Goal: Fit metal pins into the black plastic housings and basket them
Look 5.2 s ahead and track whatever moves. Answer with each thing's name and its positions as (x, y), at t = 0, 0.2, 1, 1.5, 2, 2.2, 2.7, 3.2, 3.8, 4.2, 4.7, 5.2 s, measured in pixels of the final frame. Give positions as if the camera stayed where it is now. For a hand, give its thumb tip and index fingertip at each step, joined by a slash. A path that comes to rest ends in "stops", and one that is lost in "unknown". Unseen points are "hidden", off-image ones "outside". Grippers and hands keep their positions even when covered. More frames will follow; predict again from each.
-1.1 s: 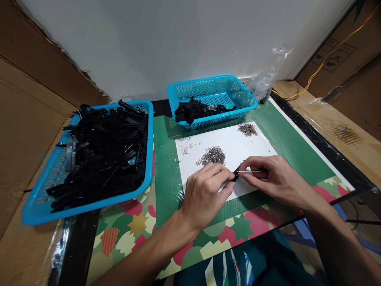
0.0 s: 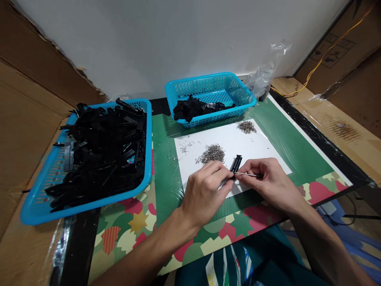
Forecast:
black plastic housing: (235, 166) (235, 165) (236, 166) (235, 168) (234, 170) (234, 170) (235, 173) (234, 174) (237, 170) (239, 167) (236, 107) hidden
thin metal rod tool: (247, 174) (246, 173) (249, 176) (256, 166) (239, 162) (239, 160) (242, 158) (243, 160) hidden hidden hidden hidden
left hand: (230, 178)/(233, 179) (229, 176)/(232, 179) (231, 177)/(233, 176) (232, 179)/(232, 177) (230, 179)/(233, 178) (231, 179)/(234, 180) (231, 181)/(234, 182) (232, 180)/(234, 181) (232, 178)/(234, 175) (230, 175)/(234, 169) (217, 166)/(224, 158) (222, 179)/(233, 175)
right hand: (236, 178)/(239, 182) (235, 175)/(238, 182) (242, 177)/(234, 178) (256, 158)/(253, 169) (237, 154)/(241, 168) (239, 154)/(241, 168) (235, 157)/(240, 172) (238, 156)/(241, 172) (260, 143)/(255, 163) (252, 157)/(246, 158) (241, 111)/(244, 115) (199, 107)/(204, 106)

